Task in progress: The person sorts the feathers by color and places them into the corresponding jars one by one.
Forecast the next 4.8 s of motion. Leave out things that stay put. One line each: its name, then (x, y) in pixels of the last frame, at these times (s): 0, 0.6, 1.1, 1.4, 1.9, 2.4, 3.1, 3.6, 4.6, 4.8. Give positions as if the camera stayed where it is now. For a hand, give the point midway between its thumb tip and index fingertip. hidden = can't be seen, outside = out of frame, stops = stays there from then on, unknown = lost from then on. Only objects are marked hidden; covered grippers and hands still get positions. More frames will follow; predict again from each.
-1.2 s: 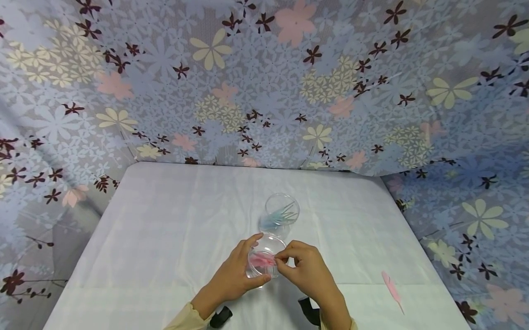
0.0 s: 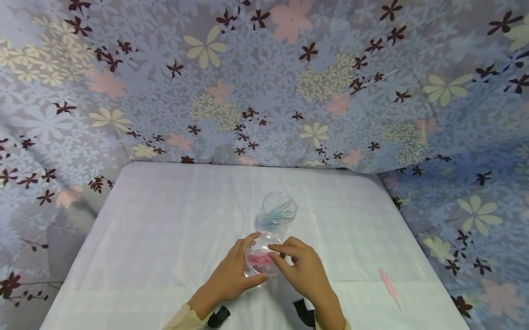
pink feather: (389, 287) (389, 287) (389, 287) (389, 287) (389, 287) (391, 284) (387, 285) (382, 268) (310, 241) (290, 247)
right hand: (277, 250) (380, 260) unknown

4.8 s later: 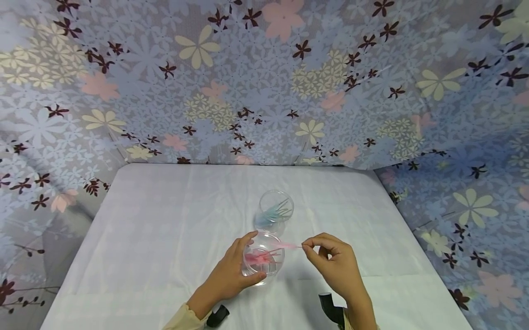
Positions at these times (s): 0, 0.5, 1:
pink feather: (285, 246) (260, 256) (257, 256)
right hand: (309, 246) (278, 255) (273, 256)

